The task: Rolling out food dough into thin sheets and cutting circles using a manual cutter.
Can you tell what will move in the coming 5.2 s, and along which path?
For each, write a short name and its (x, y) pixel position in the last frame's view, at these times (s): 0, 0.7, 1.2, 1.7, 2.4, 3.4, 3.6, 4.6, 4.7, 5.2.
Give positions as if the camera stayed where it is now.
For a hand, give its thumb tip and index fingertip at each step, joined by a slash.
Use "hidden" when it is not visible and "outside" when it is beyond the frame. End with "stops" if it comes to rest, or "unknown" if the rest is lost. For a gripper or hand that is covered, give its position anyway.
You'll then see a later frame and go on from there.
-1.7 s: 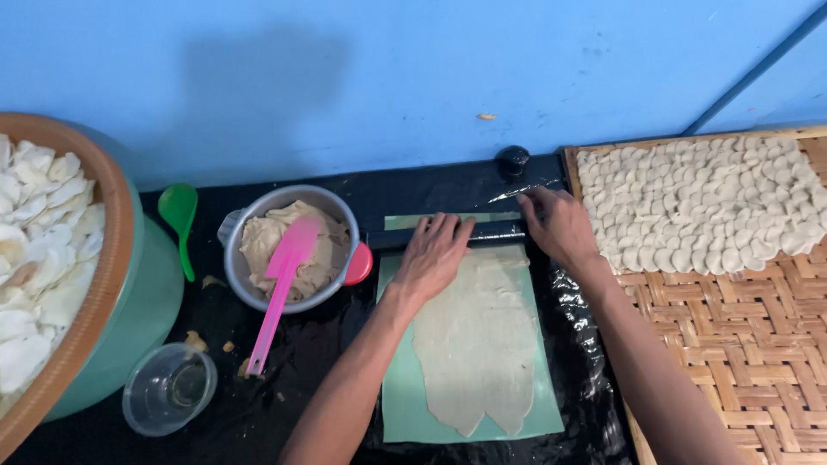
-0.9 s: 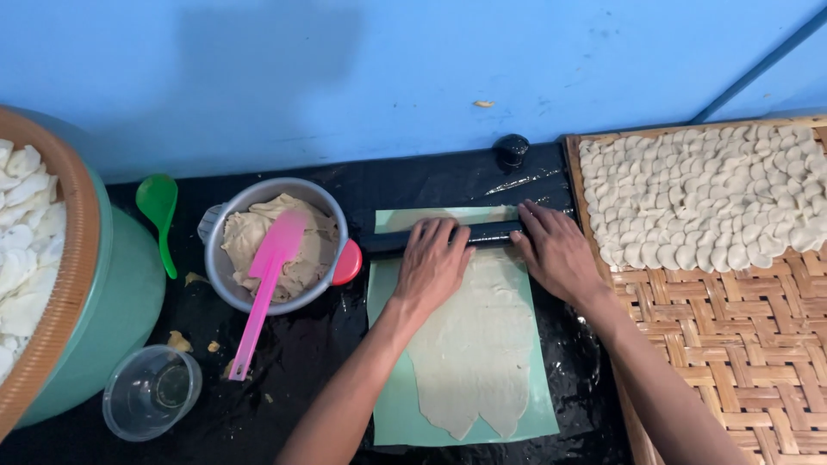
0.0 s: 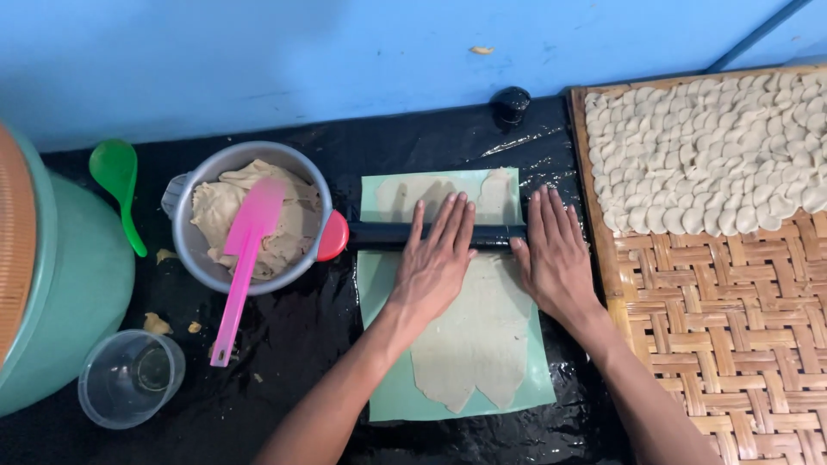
black rolling pin: (442, 236) (440, 241) (443, 277) (438, 266) (447, 263) (452, 321) (460, 338) (353, 273) (349, 274) (366, 314)
green plastic sheet with rolled dough: (452, 294) (452, 294) (452, 294) (452, 294) (452, 294) (452, 294) (452, 294) (509, 284) (513, 286) (497, 290)
left hand: (475, 252)/(469, 203) (476, 221)/(454, 181) (479, 304)/(469, 256) (479, 267)/(454, 222) (480, 250)/(460, 208) (485, 336)/(468, 285) (465, 377)/(473, 332) (359, 288)/(336, 262) (351, 291)/(335, 268) (240, 249)/(221, 230)
right hand: (515, 238)/(538, 194) (510, 208)/(531, 167) (519, 299)/(538, 248) (516, 254)/(537, 211) (525, 238)/(539, 199) (530, 322)/(550, 274) (545, 376)/(555, 331) (621, 378)/(622, 360) (626, 380)/(624, 367) (394, 267)/(397, 241)

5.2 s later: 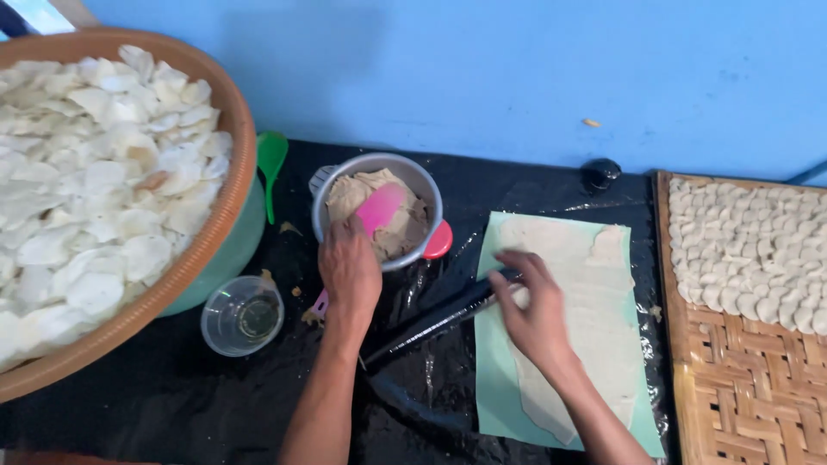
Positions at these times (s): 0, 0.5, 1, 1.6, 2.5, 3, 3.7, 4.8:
black rolling pin: (442, 319) (460, 325) (460, 325) (460, 325) (440, 262) (419, 231) (401, 244) (401, 244)
pink spatula: (355, 245) (336, 245) (356, 240) (379, 250) (381, 268) (359, 227) (447, 266) (425, 236)
grey bowl of dough with red handle: (377, 212) (387, 231) (378, 231) (381, 226) (384, 220) (377, 169) (385, 173) (385, 173)
left hand: (363, 237)/(354, 218) (348, 241)/(343, 244) (371, 226)/(371, 235) (390, 225)/(386, 233) (378, 260)/(382, 267) (355, 213)/(360, 221) (443, 280)/(469, 251) (433, 248)/(431, 215)
right hand: (492, 275)/(496, 256) (425, 250)/(452, 230) (422, 252)/(452, 214) (422, 248)/(455, 214) (466, 254)/(456, 215) (417, 229)/(424, 207) (606, 268)/(606, 257) (507, 425)/(474, 380)

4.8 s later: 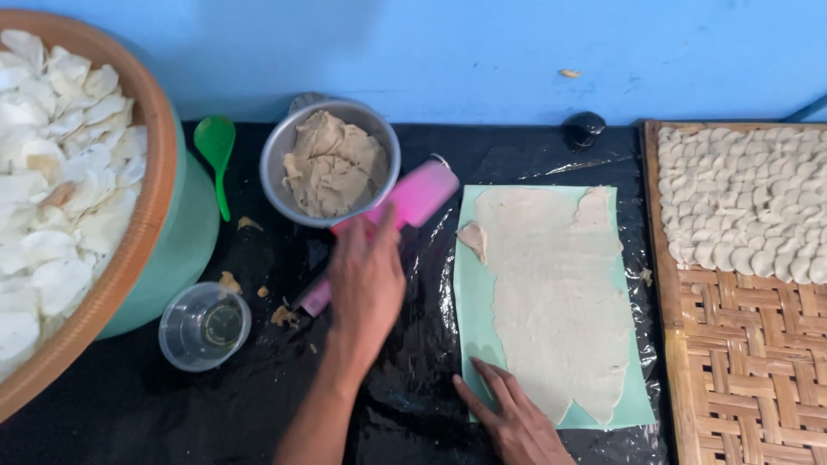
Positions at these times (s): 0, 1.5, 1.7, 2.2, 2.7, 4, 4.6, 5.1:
black rolling pin: (362, 240) (472, 268) (472, 262) (487, 231) (480, 262) (496, 254) (496, 229) (496, 220)
pink spatula: (381, 232) (301, 180) stops
left hand: (395, 242)/(390, 204) (445, 286)/(445, 245) (458, 258)/(440, 217) (464, 249)/(451, 213) (458, 285)/(450, 251) (467, 249)/(446, 209) (458, 249)/(453, 214) (459, 245)/(455, 204)
right hand: (495, 419)/(457, 375) (500, 268)/(512, 226) (501, 240)/(515, 204) (533, 164)/(549, 148) (500, 235)/(514, 199) (499, 235)/(519, 195) (523, 167)/(524, 159) (498, 201)/(513, 167)

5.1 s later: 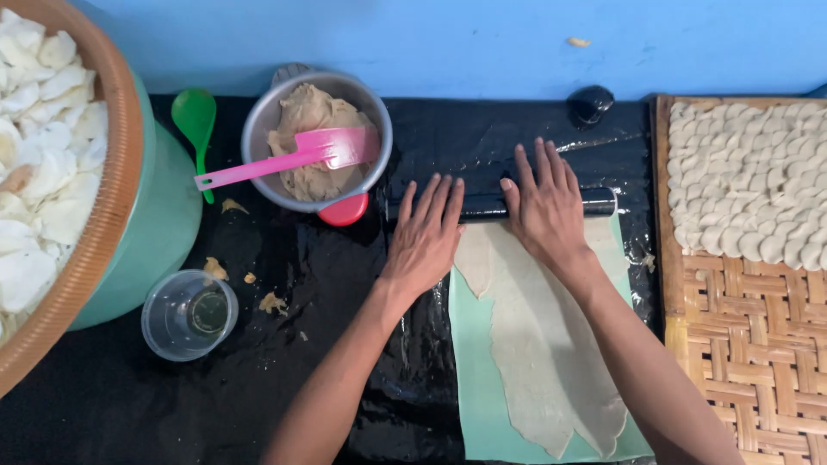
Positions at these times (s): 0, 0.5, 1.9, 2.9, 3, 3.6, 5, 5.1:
black rolling pin: (501, 205) (502, 241) (520, 286) (539, 304) (539, 309) (532, 258) (508, 263) (512, 257)
green plastic sheet with rolled dough: (545, 329) (545, 329) (545, 329) (545, 329) (545, 329) (543, 294) (536, 307) (536, 307)
left hand: (462, 231)/(459, 187) (457, 267)/(457, 229) (450, 298)/(456, 279) (458, 344)/(465, 299) (463, 345)/(467, 308) (462, 276)/(462, 242) (384, 241)/(359, 199) (307, 185)/(281, 150)
right hand: (505, 185)/(522, 149) (517, 261)/(532, 217) (525, 300)/(539, 261) (524, 365)/(544, 305) (515, 406)/(535, 334) (499, 408)/(485, 357) (509, 268)/(526, 221) (498, 254)/(517, 208)

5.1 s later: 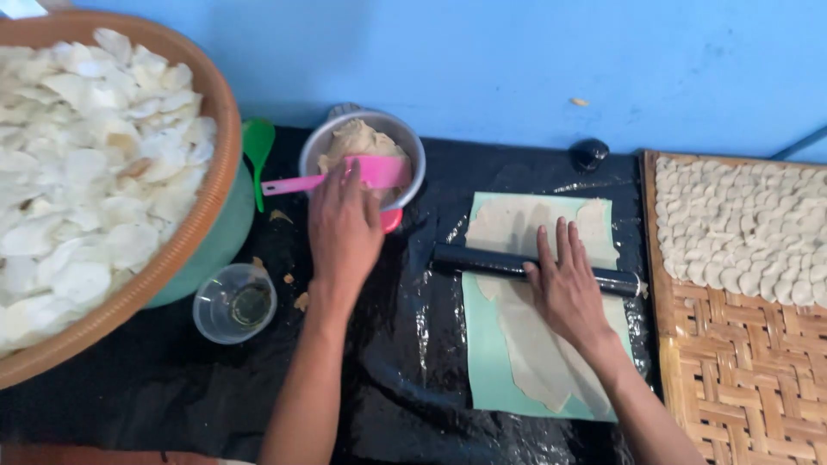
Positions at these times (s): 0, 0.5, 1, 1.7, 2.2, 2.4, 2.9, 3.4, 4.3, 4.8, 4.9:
black rolling pin: (536, 270) (556, 276) (556, 276) (556, 276) (556, 276) (556, 276) (556, 276) (555, 263) (551, 239) stops
pink spatula: (339, 178) (359, 183) (353, 197) (368, 202) (364, 201) (363, 201) (365, 203) (423, 293) (446, 314) (447, 327) (446, 328)
grey bowl of dough with red handle: (362, 161) (378, 168) stops
left hand: (371, 192)/(355, 163) (364, 186)/(365, 165) (363, 191)/(363, 195) (396, 176)/(387, 190) (382, 181)/(374, 194) (383, 177)/(371, 188) (386, 186)/(378, 194) (431, 282)/(428, 285) (451, 318)/(448, 289) (459, 328)/(457, 323) (453, 322)/(450, 316)
right hand: (524, 268)/(542, 230) (426, 190)/(444, 172) (410, 210)/(439, 176) (407, 209)/(441, 174) (407, 206)/(440, 172) (405, 207)/(438, 174) (413, 212)/(440, 179) (511, 239)/(533, 199) (535, 190)/(552, 177) stops

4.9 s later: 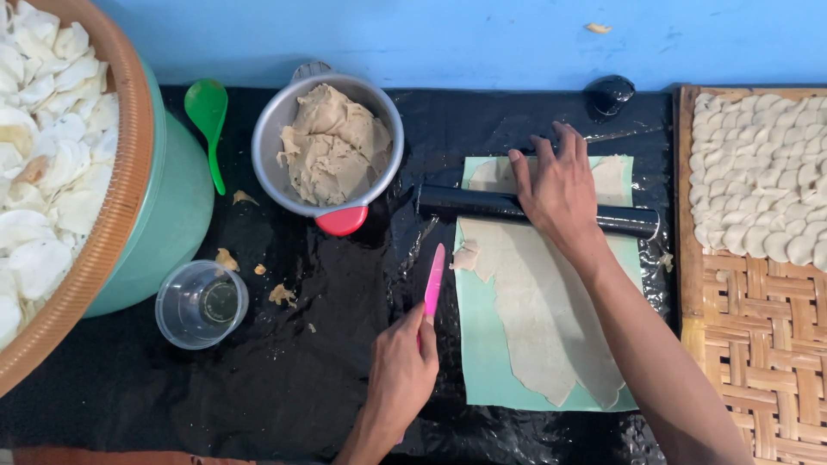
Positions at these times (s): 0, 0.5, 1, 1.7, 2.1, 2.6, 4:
black rolling pin: (536, 211) (536, 210) (537, 218) (528, 231) (531, 243) (513, 234) (498, 237)
pink spatula: (424, 316) (438, 324) (352, 225) (273, 135) stops
left hand: (428, 316)/(425, 307) (441, 327)/(437, 314) (366, 240)/(355, 202) (447, 236)/(459, 211) (439, 268)/(444, 231) (464, 228)/(439, 192) (438, 267)/(436, 230)
right hand: (515, 155)/(536, 139) (513, 156)/(535, 141) (514, 161)/(532, 149) (526, 252)/(536, 209) (518, 266)/(521, 218) (519, 216)/(528, 171) (501, 375)/(486, 350)

